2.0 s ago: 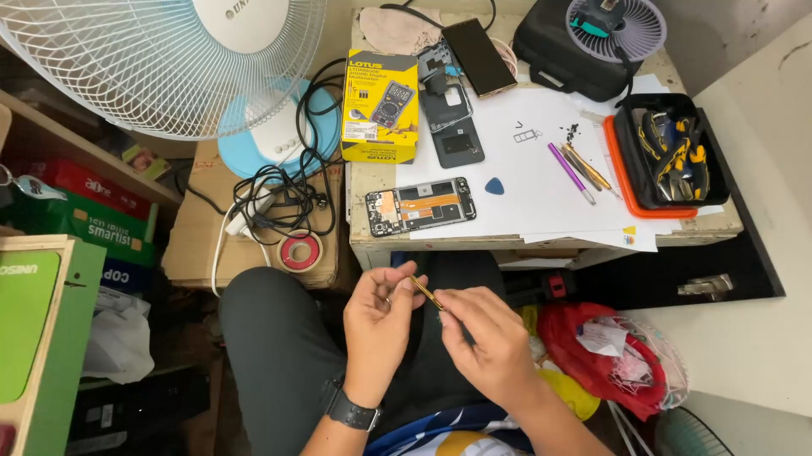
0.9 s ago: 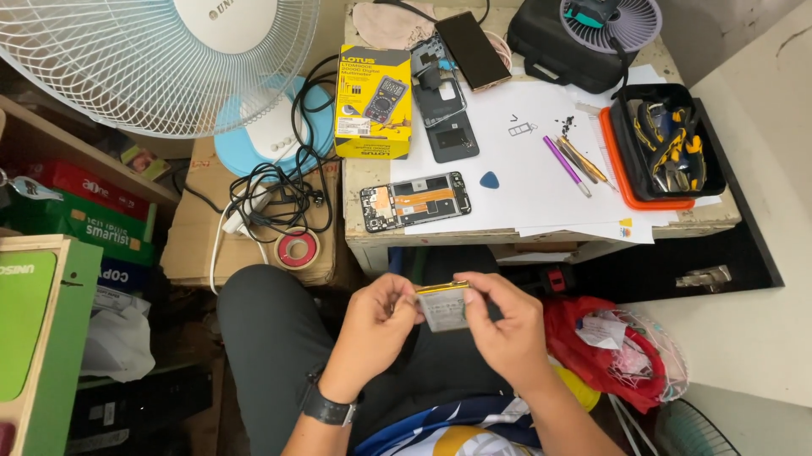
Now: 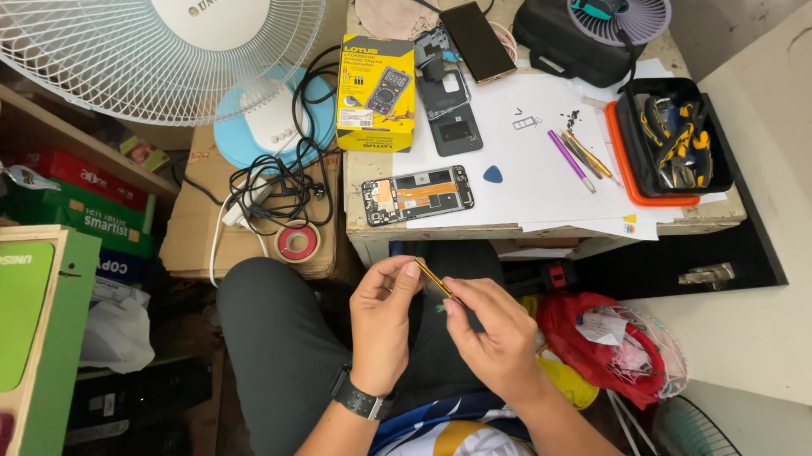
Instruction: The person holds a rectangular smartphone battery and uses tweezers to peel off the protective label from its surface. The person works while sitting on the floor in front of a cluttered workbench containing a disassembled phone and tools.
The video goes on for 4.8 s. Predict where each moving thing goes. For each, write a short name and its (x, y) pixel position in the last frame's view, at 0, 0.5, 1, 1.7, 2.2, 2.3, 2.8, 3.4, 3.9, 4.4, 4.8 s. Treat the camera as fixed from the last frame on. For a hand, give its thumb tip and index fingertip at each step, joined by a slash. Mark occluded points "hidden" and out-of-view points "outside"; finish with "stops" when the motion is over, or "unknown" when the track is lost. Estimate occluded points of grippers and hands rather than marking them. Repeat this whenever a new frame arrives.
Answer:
white phone battery with yellow edges: (433, 282) (431, 289) (425, 293) (453, 290) (429, 285) (428, 285) (430, 287) (448, 290) (440, 294) stops
left hand: (412, 268)/(415, 260) (401, 267)/(412, 268) (400, 274)/(408, 277) (428, 275)/(429, 266) (410, 266)/(419, 271) (409, 265)/(416, 275) (405, 274)/(406, 276) (425, 269)/(428, 273) (409, 271)/(407, 277) (405, 269)/(409, 282) (402, 268)/(416, 278)
right hand: (449, 302)/(446, 282) (420, 326)/(418, 309) (424, 319)/(428, 311) (478, 285)/(478, 274) (442, 309)/(445, 301) (438, 311)/(441, 302) (453, 293)/(453, 286) (476, 284)/(478, 274) (466, 291)/(466, 281) (461, 291)/(462, 282) (471, 296)/(470, 290)

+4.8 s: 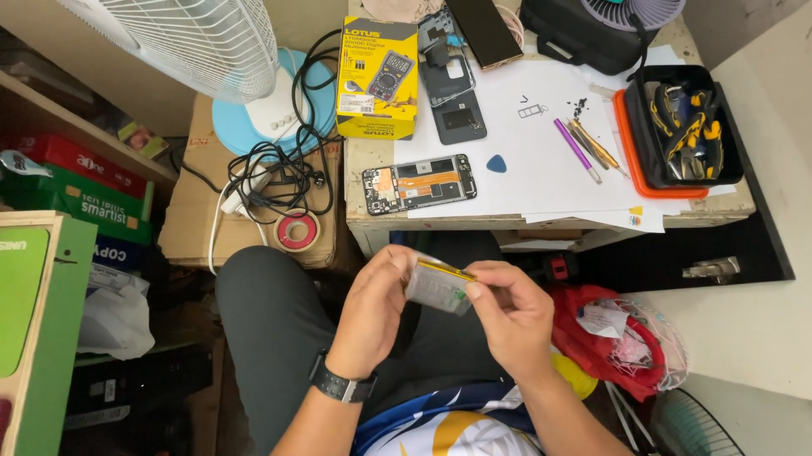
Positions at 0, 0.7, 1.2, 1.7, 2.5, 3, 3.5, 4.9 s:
white phone battery with yellow edges: (439, 285) (424, 295) (421, 296) (424, 294) (435, 282) (461, 276) (460, 292) (439, 292)
left hand: (403, 258)/(417, 268) (398, 275)/(405, 295) (395, 283)/(399, 300) (396, 283)/(396, 299) (410, 268)/(413, 276) (438, 271)/(433, 231) (459, 295)/(465, 258) (439, 287)/(438, 263)
right hand: (472, 287)/(472, 280) (448, 323)/(444, 314) (447, 322)/(443, 315) (450, 306)/(454, 308) (459, 304)/(448, 278) (477, 279)/(471, 264) (485, 284)/(481, 263) (508, 255)/(496, 242)

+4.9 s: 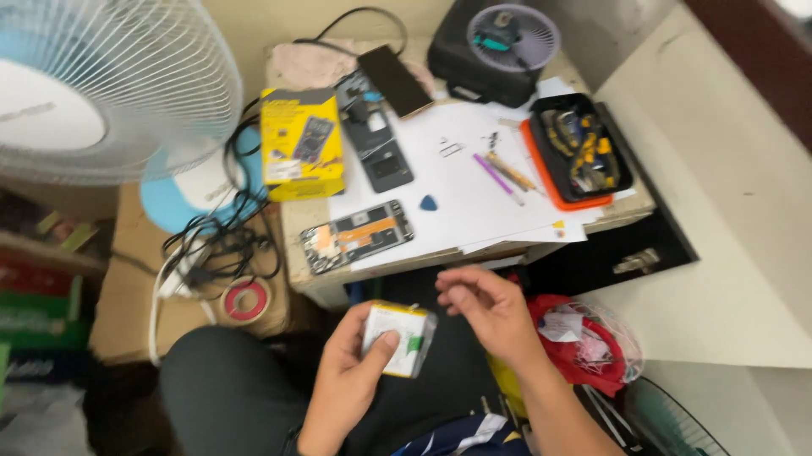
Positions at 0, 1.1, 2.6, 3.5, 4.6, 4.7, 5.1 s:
white phone battery with yellow edges: (396, 339) hidden (402, 347) (340, 401) outside outside outside
metal tweezers: (511, 176) (498, 164) (481, 242) (433, 327) (453, 429) (465, 446) outside
right hand: (453, 290)/(441, 280) (499, 166)/(502, 165) (478, 238)/(460, 234) (437, 327)/(418, 320) (426, 426)/(424, 414) (435, 442)/(433, 429) outside

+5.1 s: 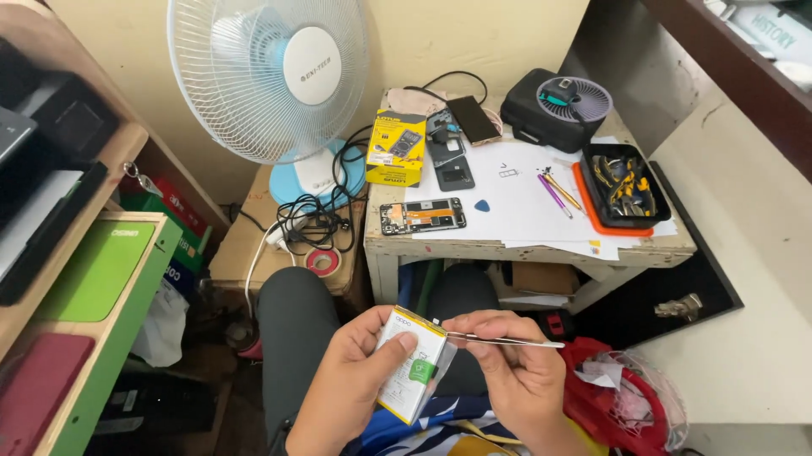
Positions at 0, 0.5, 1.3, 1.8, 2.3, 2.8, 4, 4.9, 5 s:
white phone battery with yellow edges: (411, 364) (406, 359) (393, 343) (390, 329) (396, 321) stops
metal tweezers: (505, 341) (494, 335) (464, 304) (466, 300) (471, 294) (473, 294) (469, 295) stops
left hand: (415, 334)/(420, 330) (412, 328)/(423, 326) (397, 318)/(404, 318) (397, 307)/(405, 308) (404, 300)/(411, 301) stops
right hand: (475, 342)/(479, 333) (467, 337)/(469, 327) (441, 311)/(442, 303) (443, 305)/(444, 296) (447, 298)/(448, 289) stops

